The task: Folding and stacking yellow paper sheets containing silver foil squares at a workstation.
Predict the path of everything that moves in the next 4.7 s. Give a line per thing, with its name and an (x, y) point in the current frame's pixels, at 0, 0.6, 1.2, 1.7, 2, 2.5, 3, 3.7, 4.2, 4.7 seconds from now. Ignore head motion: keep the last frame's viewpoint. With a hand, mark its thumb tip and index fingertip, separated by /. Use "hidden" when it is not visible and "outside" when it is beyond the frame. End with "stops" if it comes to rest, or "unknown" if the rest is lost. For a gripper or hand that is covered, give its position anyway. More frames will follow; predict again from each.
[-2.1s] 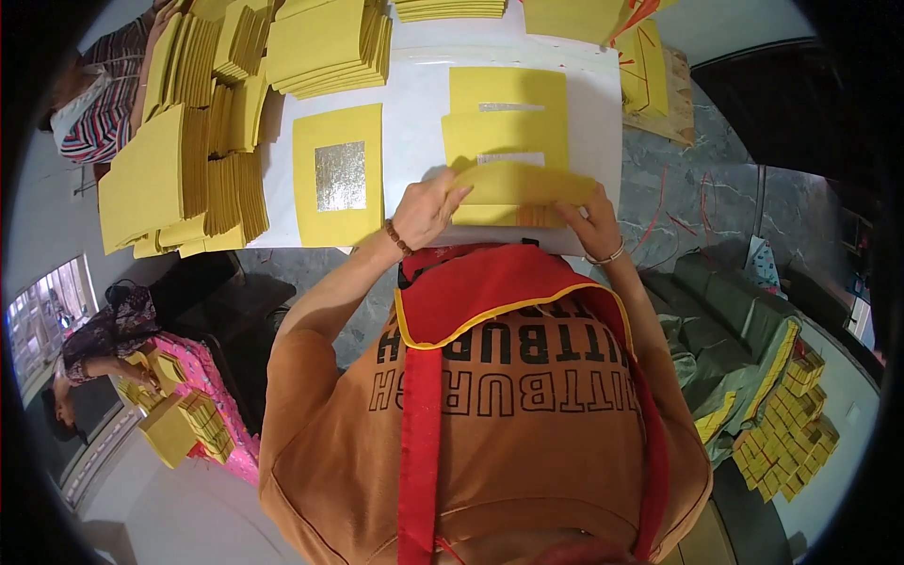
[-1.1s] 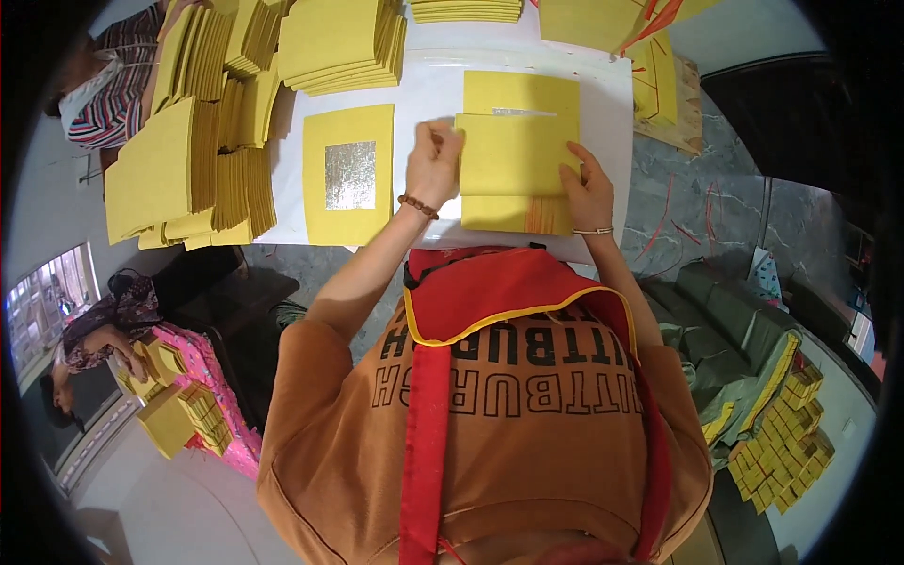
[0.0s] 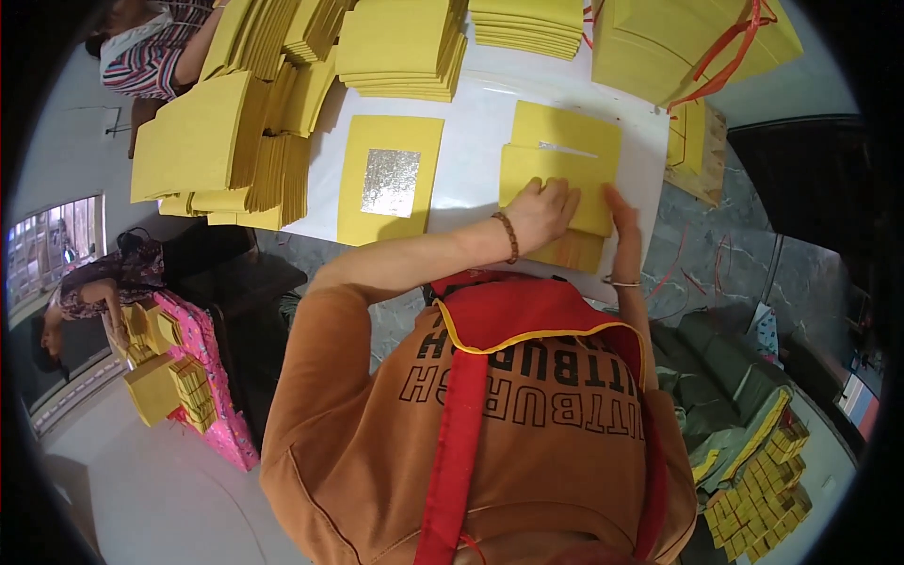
yellow paper sheet with silver foil square: (557, 188) (401, 50) (407, 52) (395, 32) stops
yellow paper sheet with silver foil square: (568, 130) (568, 130) (568, 130) (568, 130) (558, 185) (560, 179) (559, 183) (560, 182) (557, 198) (554, 186)
left hand: (556, 218)/(574, 191) (371, 71)/(400, 39) (392, 90)/(410, 45) (458, 140)/(481, 102) (520, 253)/(539, 236) (525, 212)/(524, 209) (520, 208)/(521, 213) (508, 226)/(532, 189) (508, 222)/(512, 209) (514, 183)/(516, 182)
right hand: (616, 211)/(610, 187) (652, 223)/(624, 208) (631, 214)/(624, 203) (588, 214)/(591, 198) (599, 205)/(594, 197) (602, 202)/(594, 195) (609, 198)/(597, 193) (593, 217)/(593, 204) (583, 245)/(586, 227) (592, 205)/(600, 188)

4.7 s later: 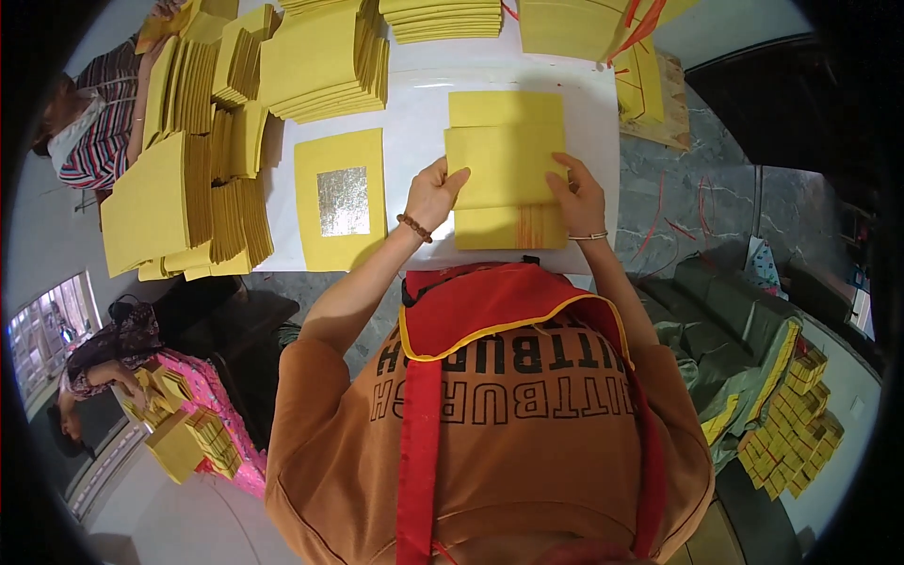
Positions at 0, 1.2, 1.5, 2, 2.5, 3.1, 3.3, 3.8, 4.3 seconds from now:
yellow paper sheet with silver foil square: (506, 167) (506, 161) (506, 160) (507, 159) (506, 163) (456, 170) (473, 174) (459, 115) (452, 72)
left hand: (464, 173)/(467, 171) (518, 208)/(530, 169) (513, 205)/(522, 174) (502, 195)/(515, 175) (504, 199)/(519, 171) (434, 171)/(441, 161) (450, 173)/(457, 164) (441, 119)/(445, 108) (445, 101)/(464, 72)
right hand: (548, 178)/(554, 159) (518, 201)/(536, 160) (523, 200)/(537, 160) (522, 198)/(537, 158) (559, 194)/(569, 171) (545, 199)/(562, 162) (546, 200)/(562, 163) (582, 219)/(597, 184) (582, 218)/(596, 185)

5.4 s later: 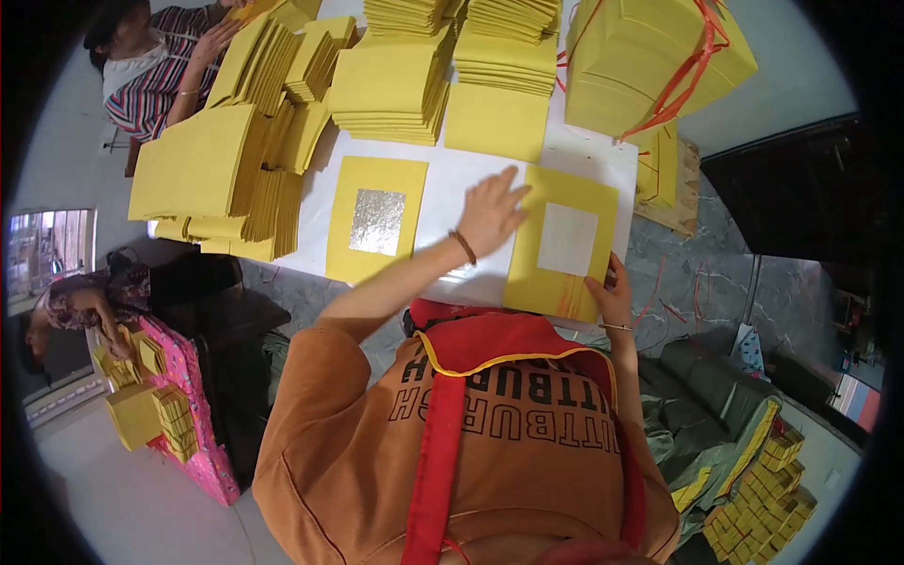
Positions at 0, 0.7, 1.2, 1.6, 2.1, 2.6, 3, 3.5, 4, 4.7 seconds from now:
left hand: (521, 216)/(525, 186) (509, 194)/(512, 175) (498, 156)/(496, 133) (505, 158)/(496, 135) (509, 167)/(500, 138) (493, 218)/(485, 190) (409, 142)/(405, 106) (394, 141)/(393, 88) (390, 137)/(396, 93) (354, 18)/(337, 6)
right hand: (588, 280)/(605, 251) (563, 274)/(583, 245) (554, 273)/(572, 243) (553, 274)/(572, 245) (554, 275)/(571, 245) (559, 268)/(573, 243) (581, 255)/(584, 240) (579, 260)/(583, 245) (509, 178)/(503, 156) (499, 161)/(496, 129)

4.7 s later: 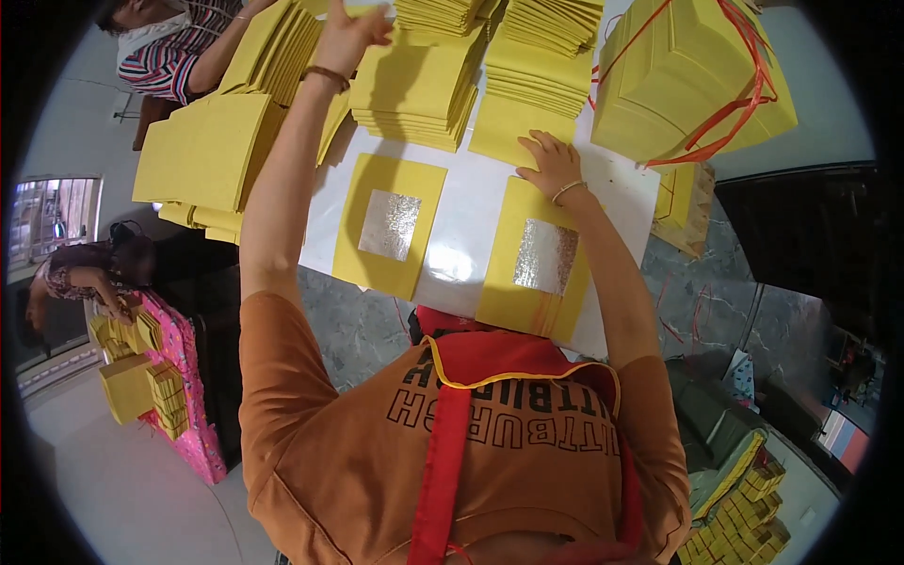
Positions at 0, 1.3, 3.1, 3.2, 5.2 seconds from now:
left hand: (387, 10)/outside (510, 171)/(527, 153) (492, 236)/(498, 216) (492, 236)/(499, 216) (501, 171)/(516, 140)
right hand: (520, 173)/(521, 140) (617, 272)/(628, 259) (594, 278)/(613, 262) (594, 278)/(613, 262) (605, 264)/(617, 252)

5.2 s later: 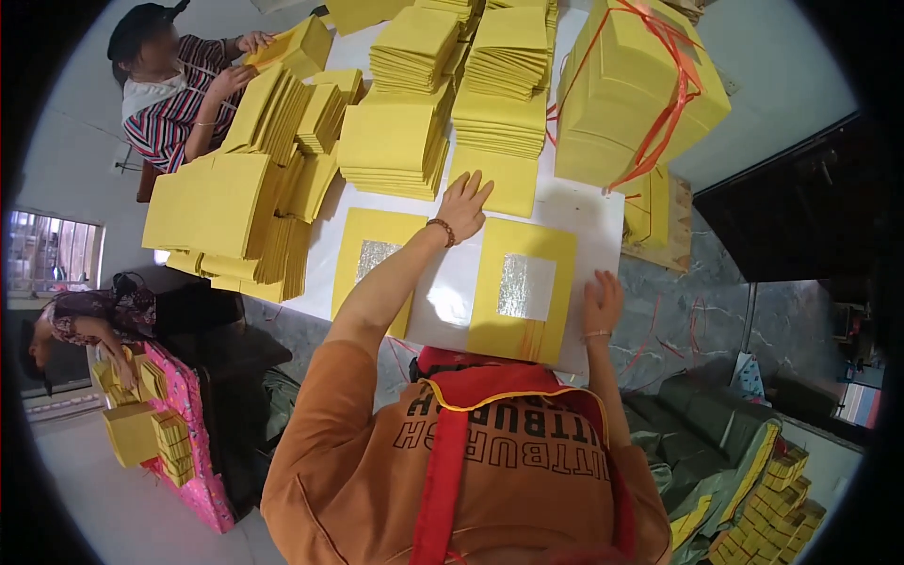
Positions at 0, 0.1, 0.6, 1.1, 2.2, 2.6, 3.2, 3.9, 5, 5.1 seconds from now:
yellow paper sheet with silver foil square: (387, 136) (387, 136) (387, 136) (387, 136) (402, 151) (400, 157) hidden hidden hidden hidden
stack of folded yellow paper sheets: (391, 150) (391, 150) (391, 150) (391, 150) (401, 160) (399, 160) (399, 168) (492, 194) (435, 213) (437, 213)
left hand: (479, 212)/(489, 182) (481, 213)/(489, 181) (489, 208)/(491, 183) (450, 185)/(461, 168) (379, 147)/(383, 157) (376, 163)/(386, 157) (377, 199)/(377, 164) (424, 192)/(426, 163) (426, 193)/(409, 170) (424, 191)/(408, 172)
right hand: (584, 285)/(595, 272) (564, 252)/(571, 235) (497, 227)/(505, 215) (500, 225)/(509, 212) (432, 173)/(440, 162) (441, 181)/(467, 158) (431, 193)/(452, 144) (526, 217)/(498, 199) (488, 215)/(455, 203) (490, 218)/(456, 207)

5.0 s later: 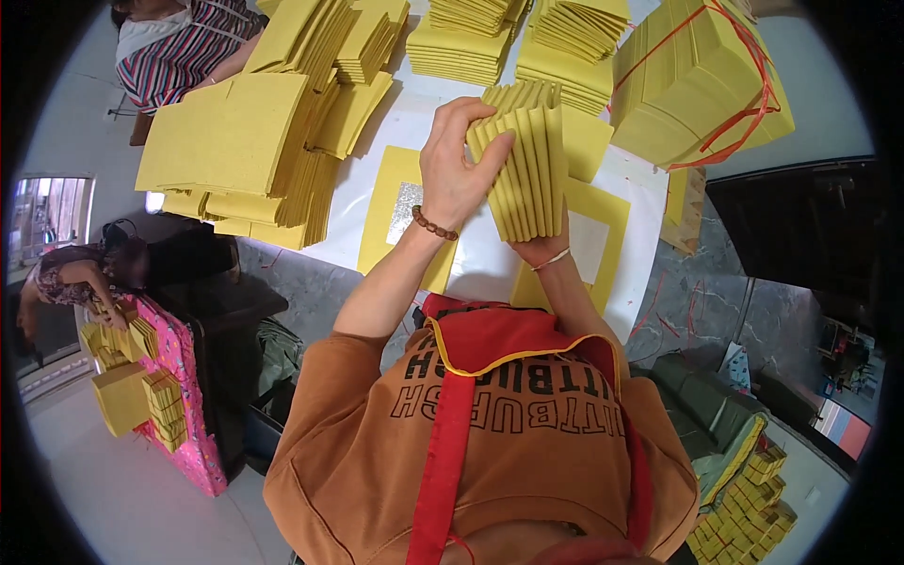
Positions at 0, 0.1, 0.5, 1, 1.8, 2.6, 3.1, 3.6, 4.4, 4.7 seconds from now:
yellow paper sheet with silver foil square: hidden hidden hidden (470, 126) (452, 90) (454, 80) hidden hidden hidden hidden
yellow paper sheet with silver foil square: (586, 143) (586, 143) (586, 143) (586, 143) (551, 139) (552, 134) (508, 76) (447, 78) stops
stack of folded yellow paper sheets: (521, 164) (521, 165) (514, 162) (471, 130) (454, 100) (453, 96) (453, 96) (453, 96) (444, 92) (443, 85)
left hand: (505, 140)/(487, 111) (503, 137)/(485, 114) (478, 133)/(466, 123) (412, 129)/(399, 124) (414, 90)/(390, 96) (507, 142)/(507, 146) (452, 84)/(439, 68) (396, 81)/(394, 76) (407, 89)/(393, 81) (409, 85)/(390, 73)
right hand: (552, 174)/(518, 156) (551, 176)/(516, 160) (553, 181)/(517, 169) (494, 137)/(492, 130) (566, 155)/(593, 144) (581, 150)/(601, 142) (558, 115)/(575, 93) (484, 103)/(499, 88) (477, 86)/(493, 73) (479, 91)/(493, 76)

